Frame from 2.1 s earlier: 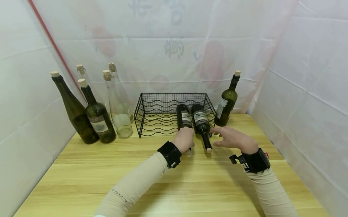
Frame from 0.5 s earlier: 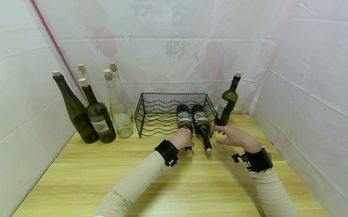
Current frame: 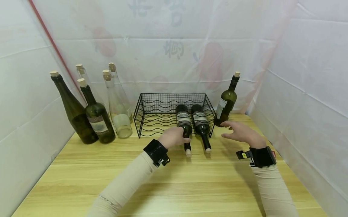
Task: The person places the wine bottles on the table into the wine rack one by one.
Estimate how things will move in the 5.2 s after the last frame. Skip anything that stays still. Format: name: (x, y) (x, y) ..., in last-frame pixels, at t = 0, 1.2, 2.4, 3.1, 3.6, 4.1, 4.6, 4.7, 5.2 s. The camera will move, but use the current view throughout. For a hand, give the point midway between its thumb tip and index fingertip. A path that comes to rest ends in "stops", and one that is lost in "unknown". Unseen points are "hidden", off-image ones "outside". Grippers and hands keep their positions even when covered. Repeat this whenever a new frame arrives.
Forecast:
green wine bottle with blue and white label: (226, 104) (226, 104) (228, 105) (230, 110) (230, 114) (232, 118) (228, 122) (226, 123) (223, 128)
left hand: (188, 143) (180, 157) (177, 160) (176, 160) (176, 159) (175, 159) (174, 157) (174, 157) (175, 154)
right hand: (225, 131) (234, 110) (229, 108) (230, 114) (231, 119) (232, 125) (229, 131) (228, 132) (227, 134)

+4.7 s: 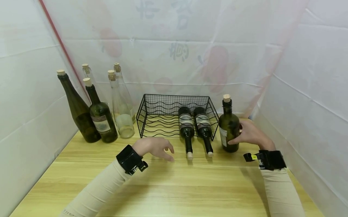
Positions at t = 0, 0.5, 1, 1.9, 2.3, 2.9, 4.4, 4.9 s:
green wine bottle with blue and white label: (229, 127) (225, 131) (217, 137) (212, 144) (209, 146) (206, 146) (193, 140) (184, 139)
left hand: (176, 159) (176, 156) (174, 152) (180, 150) (185, 156) (190, 151) (172, 152) (163, 151)
right hand: (231, 135) (230, 138) (226, 141) (218, 145) (215, 146) (213, 146) (219, 139) (223, 142)

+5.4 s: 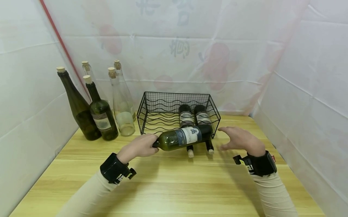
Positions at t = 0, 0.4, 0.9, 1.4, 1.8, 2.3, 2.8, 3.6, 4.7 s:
green wine bottle with blue and white label: (179, 138) (172, 138) (164, 139) (157, 140) (155, 137) (156, 132) (158, 129) (165, 129) (170, 125)
left hand: (157, 150) (151, 151) (143, 153) (135, 155) (134, 152) (137, 150) (144, 148) (159, 152) (171, 149)

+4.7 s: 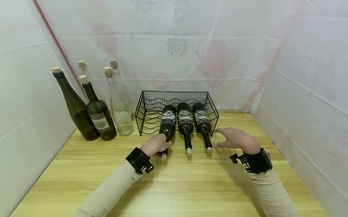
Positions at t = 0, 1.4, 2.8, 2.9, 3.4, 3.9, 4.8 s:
left hand: (170, 148) (172, 140) (172, 138) (172, 138) (172, 137) (171, 137) (153, 127)

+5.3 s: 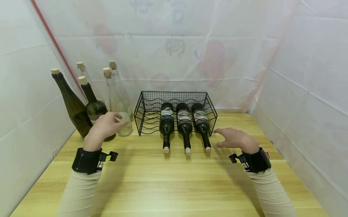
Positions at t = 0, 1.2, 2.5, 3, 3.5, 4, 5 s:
olive green wine bottle with grey label: (97, 111) (99, 113) (104, 122) (111, 123) (129, 126) (143, 128) (151, 141)
left hand: (126, 121) (94, 110) (101, 119) (111, 118) (131, 122) (147, 127) (159, 141)
right hand: (217, 140) (216, 141) (217, 141) (216, 141) (214, 143) (208, 146) (197, 155)

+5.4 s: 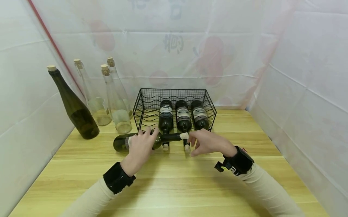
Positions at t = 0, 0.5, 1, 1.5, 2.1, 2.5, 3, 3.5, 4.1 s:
right hand: (192, 150) (180, 145) (175, 150) (176, 150) (174, 152) (173, 152) (172, 155) stops

